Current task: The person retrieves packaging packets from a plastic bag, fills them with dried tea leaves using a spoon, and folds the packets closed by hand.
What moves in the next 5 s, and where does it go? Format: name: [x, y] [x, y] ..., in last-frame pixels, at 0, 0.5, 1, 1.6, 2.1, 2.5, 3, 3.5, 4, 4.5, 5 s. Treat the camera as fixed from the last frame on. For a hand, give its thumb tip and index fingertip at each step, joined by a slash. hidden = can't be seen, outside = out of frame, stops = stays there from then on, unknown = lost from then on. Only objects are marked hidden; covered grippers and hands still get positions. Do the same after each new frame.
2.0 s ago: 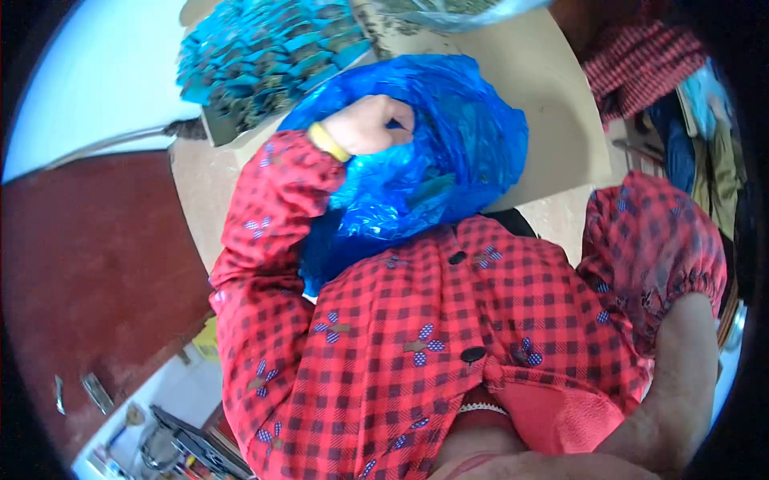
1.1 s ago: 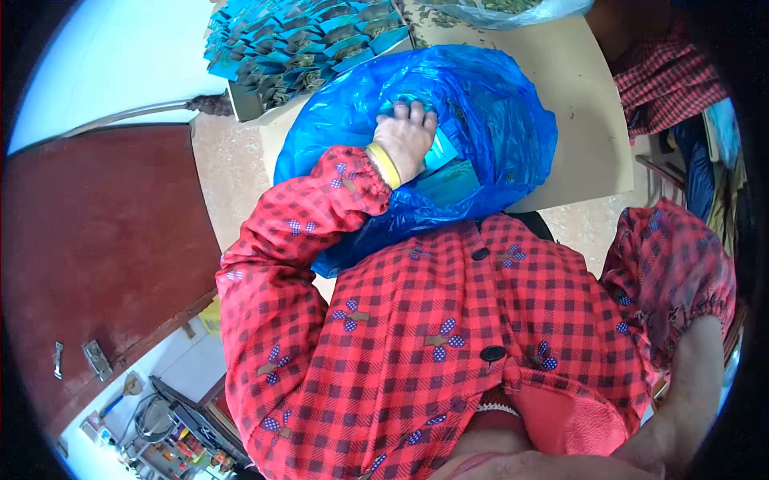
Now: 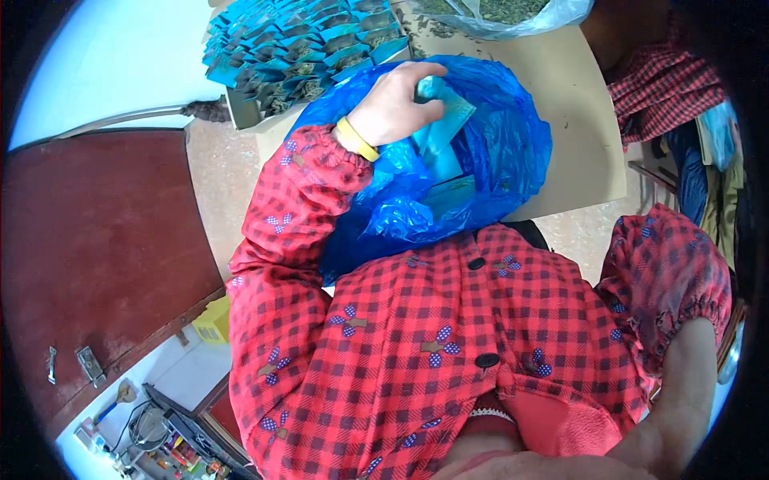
teal foil tea packet: [437, 118] [478, 72] [485, 8] [487, 28] [464, 20] [469, 24] [459, 17] [460, 17] [459, 17] [469, 26] [477, 27]
left hand: [440, 109]/[442, 72] [487, 37]/[481, 8] [495, 29]/outside [490, 48]/[462, 0] [487, 26]/outside [487, 30]/outside [468, 25]/[461, 3] [465, 24]/outside [461, 20]/outside [479, 33]/outside [493, 43]/[467, 3]

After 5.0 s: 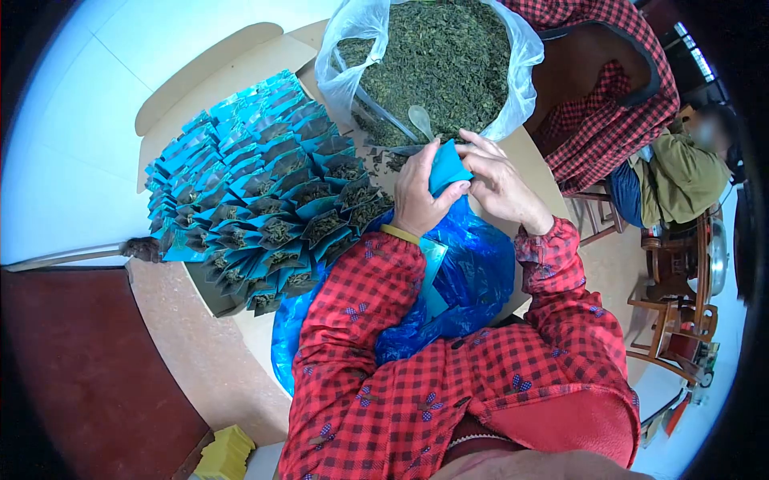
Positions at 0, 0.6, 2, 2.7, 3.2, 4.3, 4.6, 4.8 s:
teal foil tea packet: [448, 168] [431, 159] [416, 152] stops
clear plastic spoon: [422, 121] [422, 121] [441, 116] [455, 138] [436, 143] [431, 95] [447, 101] [448, 123]
left hand: [465, 184]/[435, 140] [451, 174]/[409, 135] [436, 160]/[385, 129] [440, 162]/[394, 128] [438, 162]/[400, 129] [434, 160]/[398, 130] unknown
right hand: [477, 181]/[462, 172] [459, 147]/[448, 136] [470, 124]/[467, 122] [486, 149]/[481, 143] [463, 169]/[455, 156] [448, 96]/[446, 96] [474, 107]/[470, 103] [483, 131]/[477, 126]

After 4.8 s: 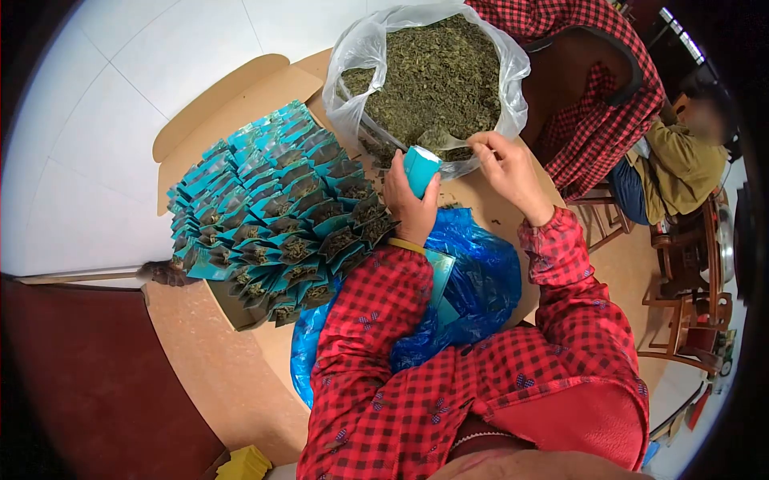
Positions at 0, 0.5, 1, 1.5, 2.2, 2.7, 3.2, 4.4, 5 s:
clear plastic spoon: [446, 142] [448, 149] [436, 113] [446, 149] [425, 125] [443, 144] [433, 141] [431, 159] [434, 140]
right hand: [478, 146]/[473, 142] [468, 150]/[466, 149] [456, 112]/[456, 112] [480, 148]/[473, 144] [439, 119]/[439, 120] [479, 147]/[472, 140] [452, 135]/[452, 134] [464, 169]/[450, 160] [434, 152]/[431, 150]

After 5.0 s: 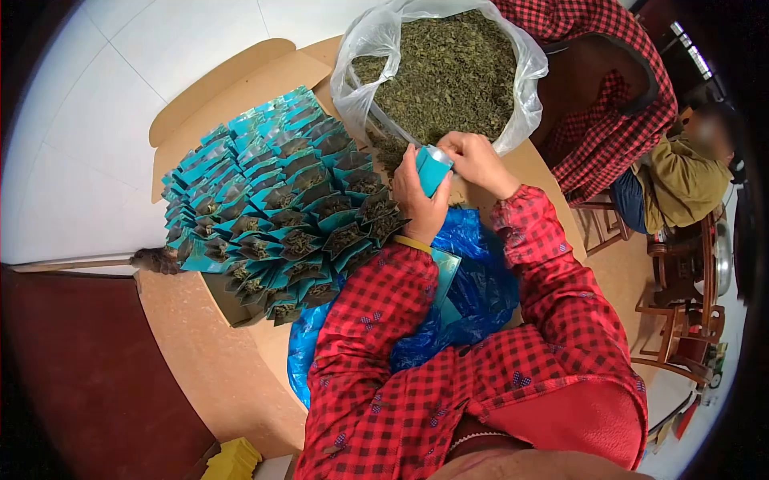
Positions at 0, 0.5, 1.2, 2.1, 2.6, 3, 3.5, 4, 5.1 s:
teal foil tea packet: [433, 170] [439, 174] [443, 176] [437, 176] [453, 175] [446, 174] [460, 182] [456, 181] [449, 181]
clear plastic spoon: [447, 137] [448, 127] hidden [464, 133] [434, 137] stops
left hand: [447, 175]/[411, 145] [455, 181]/[424, 148] [461, 184]/[430, 150] [456, 181]/[411, 149] [466, 193]/[423, 152] [448, 181]/[428, 150] [450, 188]/[441, 155] [449, 190]/[445, 157] [451, 179]/[444, 164]
right hand: [445, 148]/[442, 146] [470, 133]/[463, 134] [417, 131]/[416, 137] [494, 160]/[488, 143] [460, 196]/[455, 164] [450, 198]/[445, 165] [448, 198]/[442, 167] [450, 198]/[439, 168] [469, 173]/[461, 163]

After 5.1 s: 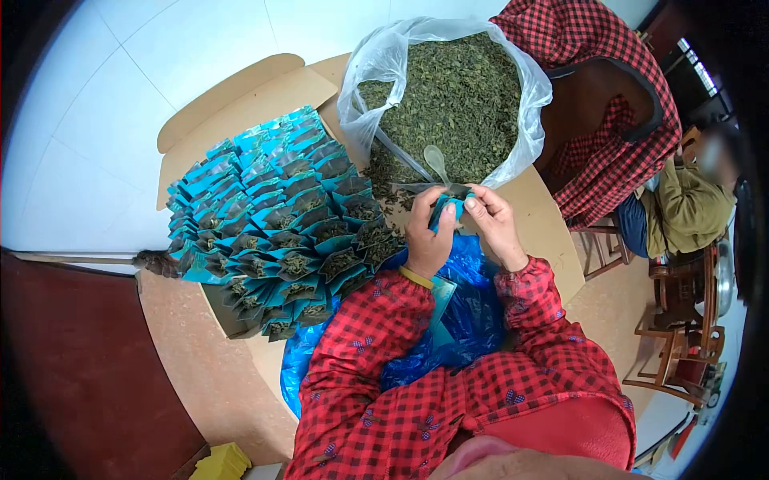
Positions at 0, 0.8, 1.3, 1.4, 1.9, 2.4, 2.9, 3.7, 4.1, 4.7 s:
teal foil tea packet: [448, 208] [456, 210] [482, 207] [491, 228] [474, 397] [178, 308] [204, 280] stops
teal foil tea packet: hidden hidden hidden hidden hidden hidden hidden [463, 290] [478, 230] [448, 204]
left hand: [449, 206]/[443, 191] [454, 207]/[454, 201] [481, 224]/[473, 201] [493, 234]/[491, 206] [494, 402]/[530, 353] [193, 348]/[191, 332] [218, 326]/[209, 313] [461, 296]/[439, 246] [479, 258]/[461, 206] [469, 229]/[449, 188]
right hand: [468, 200]/[461, 190] [466, 213]/[463, 197] [506, 202]/[503, 185] [516, 212]/[512, 186] [543, 393]/[536, 356] [177, 288]/[176, 276] [208, 264]/[203, 254] [469, 269]/[467, 256] [505, 238]/[504, 220] [501, 234]/[498, 226]

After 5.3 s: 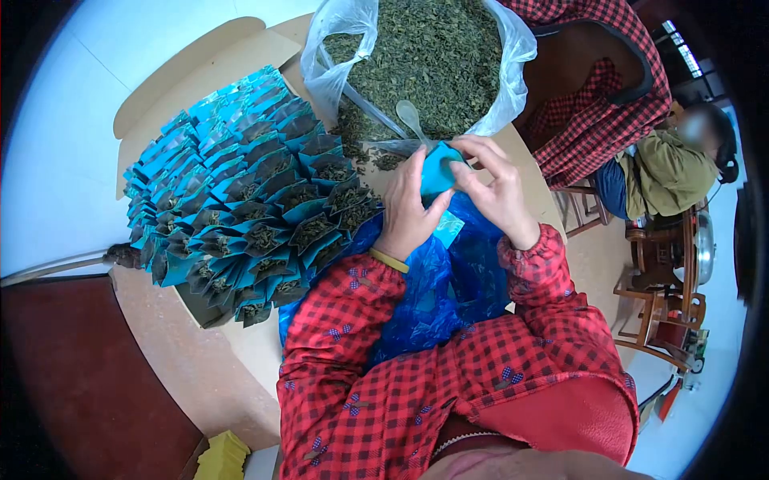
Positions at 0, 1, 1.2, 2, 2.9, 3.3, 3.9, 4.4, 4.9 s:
clear plastic spoon: [411, 119] [411, 119] [411, 119] [397, 116] [440, 130] [445, 112] [424, 88] [438, 127] [439, 113]
teal foil tea packet: [439, 170] [440, 174] [436, 175] [415, 159] [414, 155] stops
left hand: [446, 190]/[422, 146] [445, 195]/[427, 150] [444, 191]/[421, 151] [431, 170]/[396, 139] unknown
right hand: [460, 166]/[459, 148] [442, 186]/[443, 180] [449, 173]/[447, 163] [422, 123]/[416, 120] [474, 139]/[467, 130] [475, 135]/[468, 126] [441, 89]/[438, 91] [474, 132]/[466, 126] [470, 139]/[462, 128]

